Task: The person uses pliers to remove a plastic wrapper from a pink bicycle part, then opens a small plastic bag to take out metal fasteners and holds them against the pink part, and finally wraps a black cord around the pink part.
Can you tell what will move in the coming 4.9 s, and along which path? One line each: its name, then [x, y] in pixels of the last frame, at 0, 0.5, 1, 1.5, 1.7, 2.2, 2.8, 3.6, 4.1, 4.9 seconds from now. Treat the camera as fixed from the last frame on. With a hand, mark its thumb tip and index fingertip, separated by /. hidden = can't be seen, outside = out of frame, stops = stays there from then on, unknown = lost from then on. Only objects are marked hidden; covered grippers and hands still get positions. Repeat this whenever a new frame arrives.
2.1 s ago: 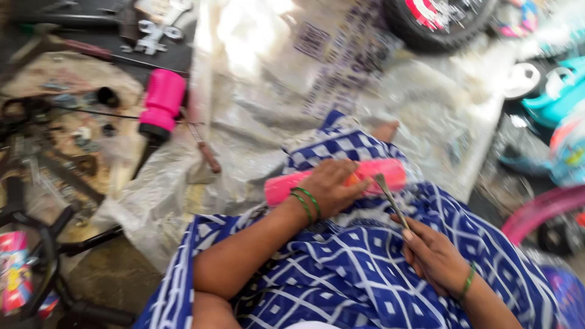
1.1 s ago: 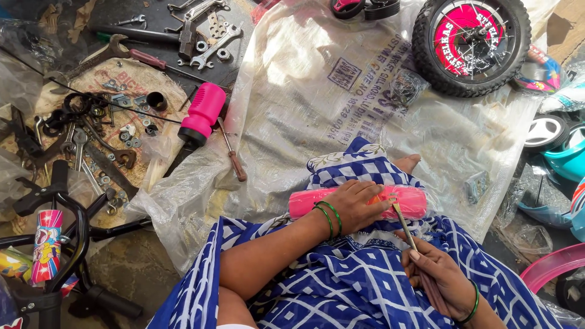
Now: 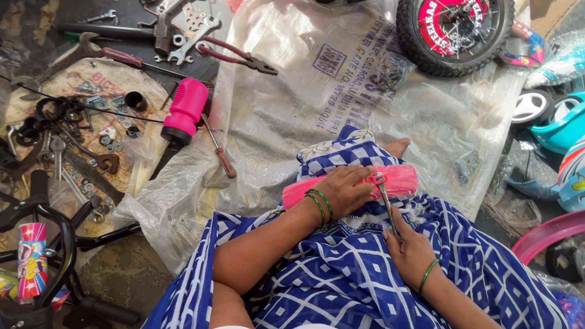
pink plastic-wrapped mudguard: [350, 186] [351, 187] [350, 188] [349, 190] [349, 189] [349, 189] [347, 186] [347, 199] [347, 199] [338, 195]
flat screwdriver with brown handle: [393, 224] [481, 228] [440, 219] [404, 226] [404, 230] [398, 237] [386, 214] [434, 188] [444, 183] [452, 183]
pliers with pink-red handles: [242, 58] [242, 58] [242, 58] [242, 58] [242, 58] [242, 58] [242, 58] [242, 58] [298, 91] [304, 96]
left hand: [371, 199]/[370, 188] [372, 199]/[374, 186] [378, 188]/[385, 178] [383, 198]/[377, 177] [382, 198]/[376, 177] [378, 206]/[372, 161] [376, 200]/[371, 158] [304, 96]/[300, 87] [280, 107]/[290, 87] [280, 111]/[278, 105]
right hand: [386, 233]/[393, 205] [479, 227]/[469, 210] [439, 224]/[431, 202] [410, 231]/[393, 224] [407, 228]/[387, 223] [389, 230]/[378, 219] [385, 228]/[387, 208] [432, 196]/[449, 184] [438, 197]/[442, 187] [396, 216]/[388, 193]

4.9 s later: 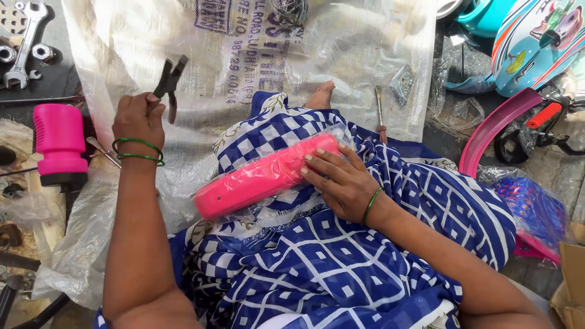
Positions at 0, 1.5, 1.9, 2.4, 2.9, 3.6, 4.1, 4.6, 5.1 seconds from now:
pink plastic-wrapped mudguard: [270, 175] [278, 166] [277, 167] [272, 170] [281, 154] [280, 152] [278, 150] [283, 145] [282, 144]
pliers with pink-red handles: [165, 89] [312, 137] [310, 143] [318, 141] [335, 130] [352, 178] [343, 172] [341, 167] [339, 167]
left hand: [161, 108]/[155, 101] [283, 197]/[286, 172] [291, 188]/[298, 159] [299, 183]/[289, 163] [315, 158]/[308, 145] [316, 158]/[309, 147] [318, 154]/[308, 143] [298, 169]/[304, 139] [301, 165]/[304, 138]
right hand: [322, 190]/[305, 171] [325, 197]/[315, 175] [322, 199]/[314, 180] [326, 191]/[317, 180] [340, 179]/[330, 166] [364, 229]/[353, 215] [349, 221]/[355, 179] [344, 214]/[352, 190] [345, 220]/[345, 193]

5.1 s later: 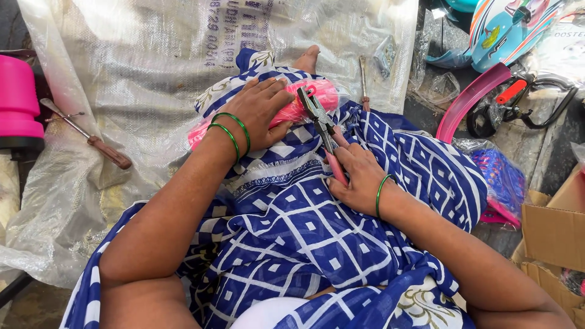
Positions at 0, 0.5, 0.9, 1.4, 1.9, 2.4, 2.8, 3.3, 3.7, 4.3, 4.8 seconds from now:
pink plastic-wrapped mudguard: [265, 110] [263, 109] [266, 105] [267, 108] [267, 104] [269, 103] [272, 106] [271, 104] [268, 111] [258, 146] [243, 141]
pliers with pink-red handles: [325, 129] [325, 126] [323, 122] [327, 124] [326, 126] [323, 126] [355, 138] [365, 131] [397, 88] [212, 74] [71, 63]
left hand: [287, 126]/[290, 97] [288, 123]/[290, 97] [287, 118]/[289, 92] [288, 123]/[292, 96] [287, 121]/[283, 94] [288, 119]/[282, 94] [289, 122]/[282, 97] [290, 123]/[300, 96] [273, 98]/[259, 68] [260, 167]/[241, 150] [232, 172]/[244, 154]
right hand: [332, 182]/[332, 155] [321, 173]/[324, 149] [327, 158]/[337, 124] [334, 164]/[342, 155] [336, 173]/[339, 158] [327, 171]/[335, 165] [365, 188]/[364, 178] [374, 165]/[376, 157] [399, 119]/[390, 111] [221, 50]/[233, 60] [167, 33]/[151, 17]

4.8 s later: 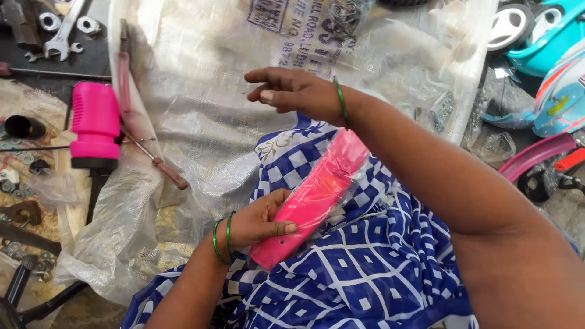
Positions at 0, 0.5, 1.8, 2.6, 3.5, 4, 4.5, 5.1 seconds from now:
pink plastic-wrapped mudguard: [311, 199] [359, 141] [400, 103] [430, 100] stops
small clear plastic bag: [442, 110] [442, 110] [442, 110] [450, 115] [462, 113] [465, 115] [467, 110] [473, 126]
flat metal bracket: hidden hidden hidden hidden [472, 113] [475, 113] [479, 106] [484, 120]
bunch of small metal fasteners: hidden hidden hidden hidden [470, 126] [473, 128] [476, 131] [479, 144]
left hand: [296, 228]/[304, 206] [334, 195]/[337, 161] [392, 121]/[374, 95] [457, 110]/[445, 104] [457, 85]/[458, 95] [457, 105]/[459, 110] [456, 91]/[458, 102] [481, 121]/[473, 122]
right hand: [264, 99]/[246, 77] [478, 176]/[467, 163] [434, 136]/[443, 136] [465, 139]/[450, 145] [487, 129]/[476, 130] [488, 129]/[478, 123] [504, 126]/[486, 117] [498, 126]/[512, 116]

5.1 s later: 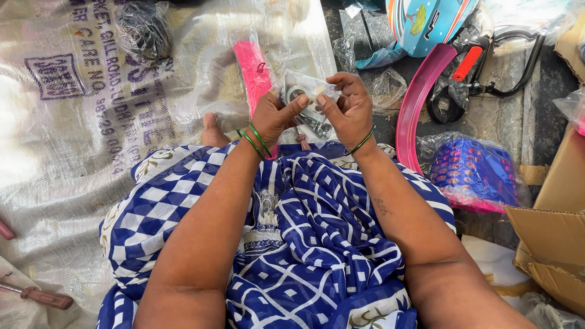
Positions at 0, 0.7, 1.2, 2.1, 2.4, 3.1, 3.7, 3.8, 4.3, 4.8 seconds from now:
small clear plastic bag: [308, 102] [313, 117] [298, 116] [309, 118] [303, 108] [311, 110] [305, 100] [302, 104] [306, 112] [291, 94]
flat metal bracket: [306, 96] [315, 121] [302, 126] hidden hidden hidden [297, 119] [296, 124] [294, 133] [291, 109]
bunch of small metal fasteners: [315, 123] [312, 146] [296, 141] hidden hidden hidden hidden hidden hidden hidden
left hand: [302, 99]/[305, 97] [310, 110]/[313, 110] [300, 107]/[306, 105] [303, 108]/[309, 118] [296, 101]/[294, 94] [307, 100]/[301, 107] [282, 90]/[283, 96] [283, 94]/[285, 95] [284, 96]/[288, 99] [265, 84]/[268, 82]
right hand: [318, 98]/[326, 80] [335, 80]/[332, 89] [306, 104]/[314, 95] [320, 95]/[321, 93] [305, 104]/[322, 95] [316, 91]/[318, 93] [339, 79]/[338, 78] [335, 82]/[335, 73] [343, 74]/[334, 80] [316, 103]/[308, 99]

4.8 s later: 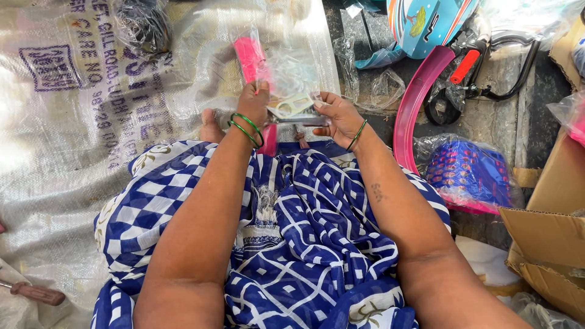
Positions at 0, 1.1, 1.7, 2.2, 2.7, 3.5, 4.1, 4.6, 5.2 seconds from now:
small clear plastic bag: [292, 91] [307, 100] [309, 72] [359, 44] [360, 60] [388, 67] [506, 62] stops
flat metal bracket: [292, 107] [306, 92] [293, 95] [293, 95] [293, 95] [293, 95] [293, 95] [293, 95] hidden
small metal bolt with nut: hidden hidden hidden hidden hidden hidden hidden [317, 87] [317, 104]
left hand: [266, 81]/[269, 80] [288, 93]/[291, 84] [283, 76]/[277, 61] [250, 62]/[245, 50] [250, 68]/[244, 57] [250, 56]/[277, 53] [271, 108]/[239, 103] [273, 96]/[239, 75] [310, 104]/[312, 100]
right hand: [318, 101]/[310, 97] [321, 100]/[318, 85] [339, 69]/[341, 66] [389, 60]/[380, 58] [402, 60]/[395, 54] [453, 57]/[438, 58] [325, 89]/[321, 85] [318, 86]/[318, 83] [324, 107]/[320, 107]

